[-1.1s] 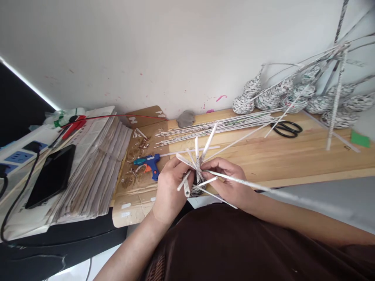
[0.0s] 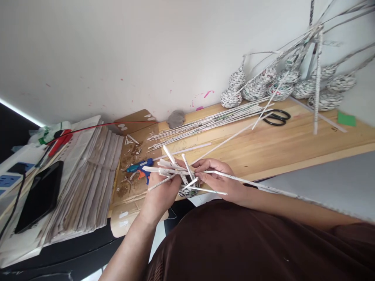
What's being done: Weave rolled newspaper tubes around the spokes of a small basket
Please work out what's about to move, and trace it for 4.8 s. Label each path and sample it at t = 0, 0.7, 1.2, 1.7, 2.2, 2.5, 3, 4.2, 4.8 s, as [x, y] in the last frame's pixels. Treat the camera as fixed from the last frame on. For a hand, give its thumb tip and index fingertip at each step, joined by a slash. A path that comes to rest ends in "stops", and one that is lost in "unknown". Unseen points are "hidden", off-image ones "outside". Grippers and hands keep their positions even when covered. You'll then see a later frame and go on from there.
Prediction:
left hand: [181, 171]/[187, 170] [179, 173]/[183, 169] [176, 170]/[178, 162] [175, 170]/[180, 158] [173, 176]/[176, 162] [181, 171]/[178, 163] [183, 172]/[179, 168] [176, 167]/[178, 174] [185, 165]/[186, 164]
right hand: [196, 175]/[198, 175] [192, 177]/[194, 173] [189, 177]/[188, 171] [187, 177]/[189, 172] [184, 163]/[186, 162] [185, 162]/[185, 160] [191, 161]/[186, 164] [188, 165]/[188, 167] [188, 165]/[190, 167]

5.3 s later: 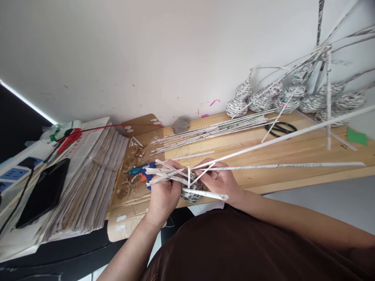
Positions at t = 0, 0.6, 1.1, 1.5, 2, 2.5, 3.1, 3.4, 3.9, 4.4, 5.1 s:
small woven newspaper basket with spokes and long weaving tubes: [192, 187] [194, 190] [192, 192] [193, 192] [196, 192] [195, 195] [195, 195] [195, 195] [195, 197] [195, 198] [192, 198]
left hand: [182, 171]/[184, 174] [186, 174]/[183, 175] [187, 181]/[180, 178] [186, 180]/[189, 175] [185, 178]/[187, 172] [183, 179]/[189, 168] [183, 180]/[189, 177] [184, 181]/[194, 182] [181, 181]/[190, 177] [186, 182]/[191, 180] [182, 183]/[186, 181]
right hand: [191, 174]/[193, 174] [193, 178]/[194, 178] [195, 181]/[195, 179] [195, 181]/[196, 179] [195, 177]/[200, 184] [187, 180]/[188, 180] [194, 168]/[200, 168] [194, 166]/[199, 169] [199, 183]/[199, 182] [204, 174]/[200, 184] [187, 195]/[192, 180]

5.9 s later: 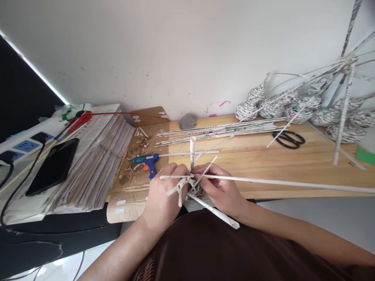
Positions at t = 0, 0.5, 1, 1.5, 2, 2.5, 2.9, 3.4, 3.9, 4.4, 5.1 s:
left hand: [185, 175]/[186, 182] [183, 174]/[188, 171] [185, 175]/[189, 172] [186, 175]/[188, 175] [186, 175]/[188, 174] [185, 174]/[188, 174] [189, 175]/[189, 176] [189, 177]/[189, 178] [189, 177]/[188, 178] [190, 177]/[188, 178] [190, 178]/[192, 173]
right hand: [195, 179]/[196, 177] [195, 178]/[195, 170] [197, 178]/[191, 175] [198, 178]/[199, 179] [200, 176]/[201, 178] [198, 168]/[194, 170] [199, 169]/[204, 175] [200, 169]/[199, 169] [199, 171]/[199, 167] [201, 171]/[203, 169] [202, 183]/[202, 185]

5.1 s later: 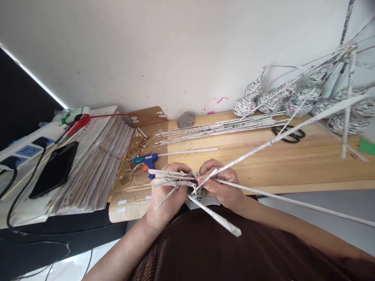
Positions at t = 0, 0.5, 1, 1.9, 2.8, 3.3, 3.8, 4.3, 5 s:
small woven newspaper basket with spokes and long weaving tubes: [196, 188] [194, 187] [195, 190] [196, 187] [196, 189] [196, 189] [193, 190] [189, 193] [192, 194]
left hand: [187, 176]/[190, 171] [181, 173]/[188, 170] [186, 172]/[191, 170] [186, 173]/[195, 174] [189, 175]/[198, 174] [191, 176]/[198, 175] [188, 187]/[195, 172] [186, 177]/[191, 174] [184, 185]/[183, 192]
right hand: [199, 181]/[199, 182] [198, 171]/[197, 174] [198, 170]/[196, 174] [201, 169]/[202, 162] [202, 183]/[203, 179] [200, 180]/[201, 173] [203, 177]/[198, 177] [198, 180]/[195, 182] [196, 184]/[192, 185]

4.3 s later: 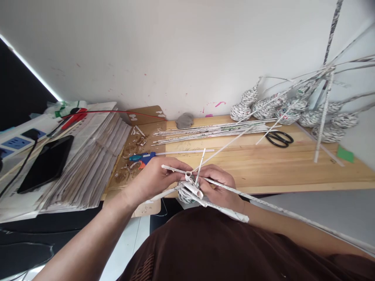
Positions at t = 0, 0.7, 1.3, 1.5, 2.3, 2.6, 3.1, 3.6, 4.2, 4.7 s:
left hand: [186, 175]/[191, 172] [186, 182]/[183, 189] [181, 189]/[190, 194] [183, 196]/[192, 206] [187, 182]/[186, 187] [186, 183]/[185, 187] [187, 184]/[189, 187] [183, 175]/[185, 179] [180, 174]/[182, 178] [179, 174]/[182, 175]
right hand: [198, 179]/[194, 180] [195, 182]/[192, 183] [195, 184]/[189, 183] [193, 186]/[188, 185] [194, 185]/[194, 187] [194, 185]/[196, 189] [195, 187]/[199, 188] [192, 176]/[197, 174] [188, 184]/[186, 183] [191, 174]/[191, 171]

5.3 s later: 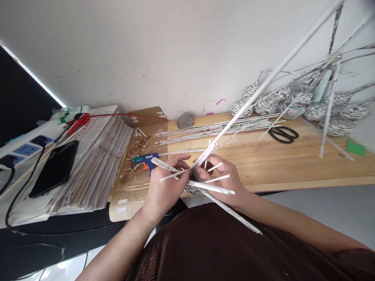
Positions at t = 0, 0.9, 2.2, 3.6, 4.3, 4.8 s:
small woven newspaper basket with spokes and long weaving tubes: [195, 182] [196, 183] [194, 186] [195, 190] [198, 193] [198, 194]
left hand: [188, 170]/[190, 162] [192, 172]/[196, 172] [192, 170]/[194, 172] [187, 171]/[189, 175] [192, 176]/[195, 179] [191, 176]/[195, 178]
right hand: [197, 170]/[196, 169] [202, 164]/[206, 168] [199, 166]/[204, 169] [201, 175]/[202, 178] [198, 171]/[206, 179] [206, 175]/[208, 178]

